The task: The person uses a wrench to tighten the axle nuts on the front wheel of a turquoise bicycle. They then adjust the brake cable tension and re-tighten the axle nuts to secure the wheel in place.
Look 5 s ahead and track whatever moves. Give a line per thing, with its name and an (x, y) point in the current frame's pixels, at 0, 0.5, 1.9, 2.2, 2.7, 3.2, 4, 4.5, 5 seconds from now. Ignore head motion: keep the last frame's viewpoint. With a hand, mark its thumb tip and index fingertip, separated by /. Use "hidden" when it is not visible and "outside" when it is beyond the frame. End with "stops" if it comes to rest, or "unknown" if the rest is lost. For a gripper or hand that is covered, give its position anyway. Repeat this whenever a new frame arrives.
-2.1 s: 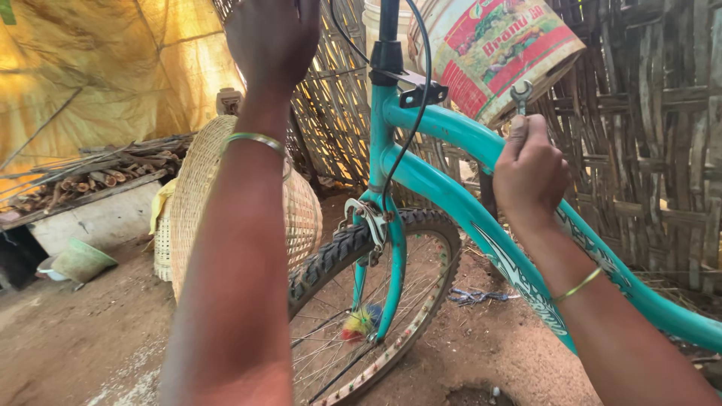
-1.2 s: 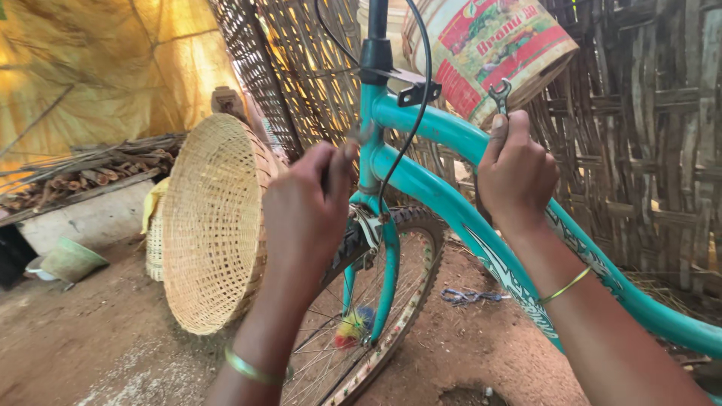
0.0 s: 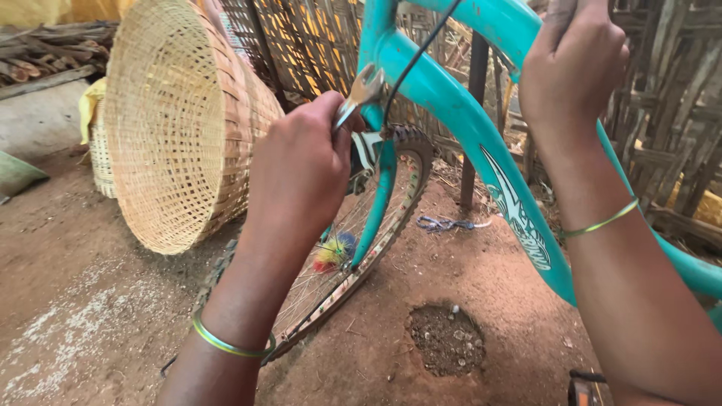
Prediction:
turquoise bicycle: (465, 118) (465, 118) (465, 118) (465, 118) (461, 111) (455, 108) (466, 100) (468, 93) (462, 104)
larger tarnished open-ended wrench: (346, 109) (295, 99) (203, 58) (269, 115) (298, 193) (287, 202) (282, 131) (273, 108) (255, 128)
left hand: (348, 116)/(341, 120) (296, 112)/(288, 91) (221, 53)/(268, 84) (278, 116)/(284, 118) (294, 211)/(290, 176) (282, 200)/(286, 158) (294, 176)/(296, 128) (287, 151)/(287, 103) (273, 153)/(262, 111)
right hand: outside/(561, 5) outside outside/(490, 10) outside (485, 9)/(526, 6) (481, 13)/(522, 10) (504, 35)/(538, 23) unknown

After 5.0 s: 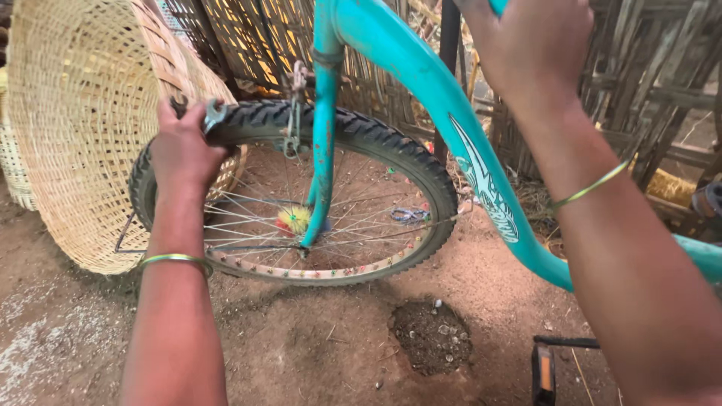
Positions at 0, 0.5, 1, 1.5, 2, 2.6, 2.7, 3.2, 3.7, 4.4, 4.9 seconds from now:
turquoise bicycle: (434, 88) (411, 82) (422, 90) (426, 86) (415, 92) stops
small silver open-ended wrench: hidden hidden hidden hidden hidden (258, 161) (291, 164) (392, 123) (391, 127) (350, 105) (347, 105)
larger tarnished open-ended wrench: (203, 121) (167, 93) (212, 54) (251, 44) (254, 58) (179, 50) (213, 64) (331, 104) (175, 51) (258, 101) (264, 98)
left hand: (227, 149)/(210, 101) (227, 108)/(209, 72) (270, 50)/(253, 12) (311, 38)/outside (288, 38)/outside (239, 19)/outside (277, 31)/outside (368, 91)/(418, 29) (188, 52)/(215, 24) (277, 104)/(262, 106) (286, 104)/(268, 105)

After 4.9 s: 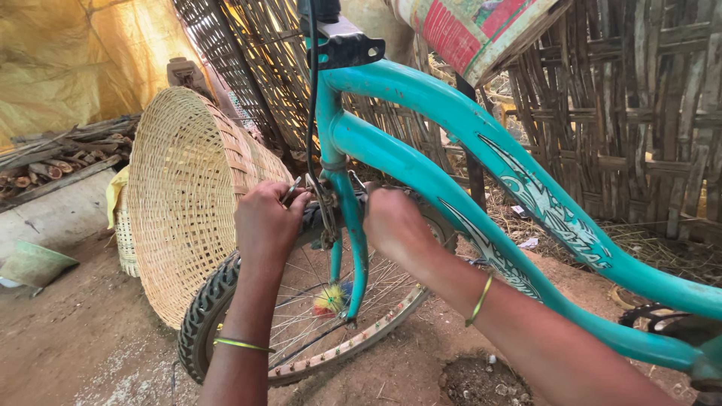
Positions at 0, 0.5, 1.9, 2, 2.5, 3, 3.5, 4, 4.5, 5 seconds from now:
small silver open-ended wrench: (362, 186) (365, 186) (381, 191) (373, 187) (363, 184) (361, 186) (375, 195) (360, 188) (360, 191) (364, 196)
larger tarnished open-ended wrench: (290, 192) (290, 194) (304, 204) (303, 205) (302, 209) (305, 205) (309, 213) (304, 215) (301, 212) (303, 204)
left hand: (308, 194)/(294, 196) (308, 194)/(296, 195) (309, 201)/(306, 192) (308, 203)/(306, 193) (309, 206)/(305, 194) (308, 205)/(305, 198) (312, 218)/(304, 197) (309, 218)/(305, 195) (313, 209)/(306, 194) (314, 205)/(306, 192)
right hand: (376, 211)/(376, 209) (377, 207)/(374, 195) (379, 197)/(377, 181) (377, 196)/(374, 177) (373, 197)/(364, 168) (372, 207)/(365, 162) (377, 201)/(377, 192) (368, 194)/(373, 195) (372, 210)/(363, 172) (373, 206)/(360, 176)

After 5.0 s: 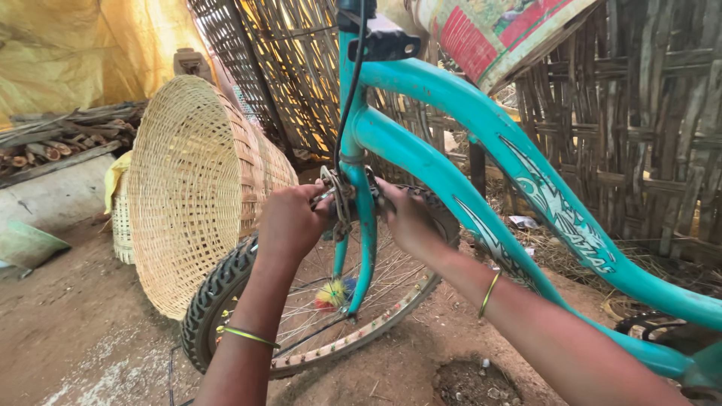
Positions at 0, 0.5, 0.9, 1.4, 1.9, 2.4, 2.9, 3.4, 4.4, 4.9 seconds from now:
small silver open-ended wrench: (378, 194) (390, 199) (400, 203) (378, 187) (376, 187) (376, 185) (373, 188) (377, 194) (377, 212) (412, 239)
larger tarnished open-ended wrench: (320, 197) (323, 203) (322, 206) (320, 207) (321, 208) (321, 208) (322, 210) (325, 201) (323, 203) (217, 175)
left hand: (331, 199)/(323, 186) (332, 203)/(325, 186) (332, 206)/(325, 191) (332, 209)/(325, 187) (330, 207)/(326, 189) (329, 208)/(326, 189) (325, 211)/(323, 192) (327, 205)/(325, 190) (323, 202)/(318, 201) (238, 181)/(232, 162)
right hand: (386, 204)/(375, 174) (403, 197)/(407, 208) (420, 221)/(417, 214) (398, 214)/(386, 172) (380, 206)/(385, 168) (385, 207)/(386, 168) (387, 206)/(381, 169) (382, 188)/(378, 212) (380, 203)/(375, 214) (412, 250)/(398, 261)

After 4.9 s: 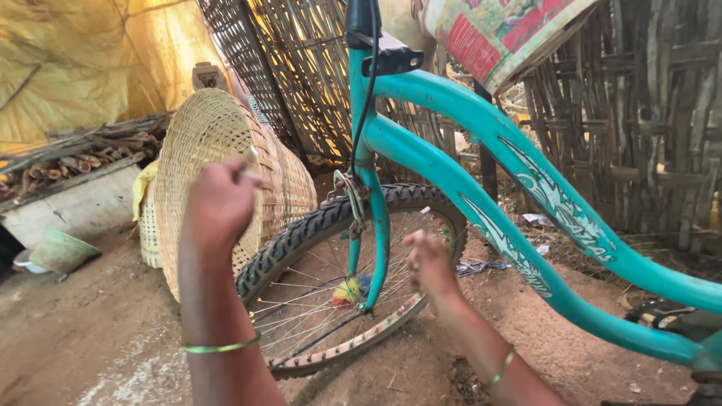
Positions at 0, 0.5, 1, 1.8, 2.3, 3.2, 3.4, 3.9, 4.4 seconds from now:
small silver open-ended wrench: (422, 229) (409, 276) (419, 253) (417, 227) (411, 215) (389, 188) (386, 187) (382, 181) (379, 183)
larger tarnished open-ended wrench: (244, 169) hidden hidden (239, 195) (322, 179) (318, 180) (318, 182) (315, 184) (311, 185)
left hand: (263, 174)/(257, 158) (424, 278)/(422, 273) (534, 317)/(539, 310) (245, 182)/(267, 166) (334, 178)/(325, 181) (334, 182)/(328, 180) (333, 183)/(328, 181) (334, 185)/(330, 183) (332, 188)/(328, 188)
right hand: (422, 239)/(409, 250) (414, 274)/(401, 282) (424, 261)/(414, 266) (421, 232)/(409, 234) (416, 224)/(408, 215) (393, 193)/(388, 180) (389, 193)/(387, 178) (385, 190)/(392, 183) (387, 184)/(388, 199)

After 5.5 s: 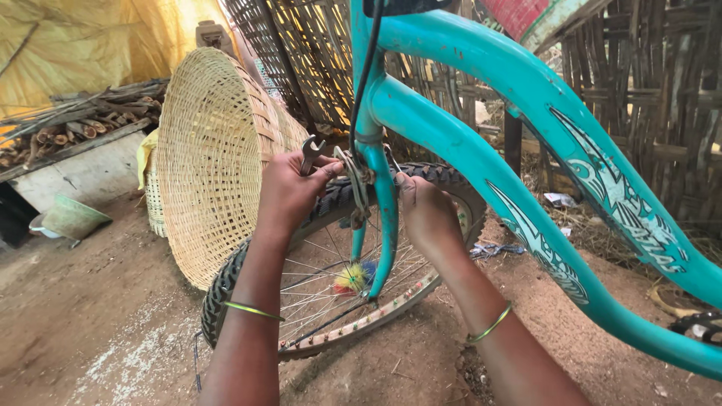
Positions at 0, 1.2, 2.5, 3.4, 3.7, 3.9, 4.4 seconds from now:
small silver open-ended wrench: (396, 165) (399, 176) (409, 166) (402, 173) (420, 153) (400, 144) (408, 90)
larger tarnished open-ended wrench: (308, 162) (325, 167) (319, 161) (316, 160) stops
right hand: (403, 175)/(405, 196) (402, 185)/(405, 200) (414, 174)/(418, 189) (417, 189)/(415, 185) (445, 153)/(444, 156) (444, 130)/(452, 120) (395, 107)/(399, 95)

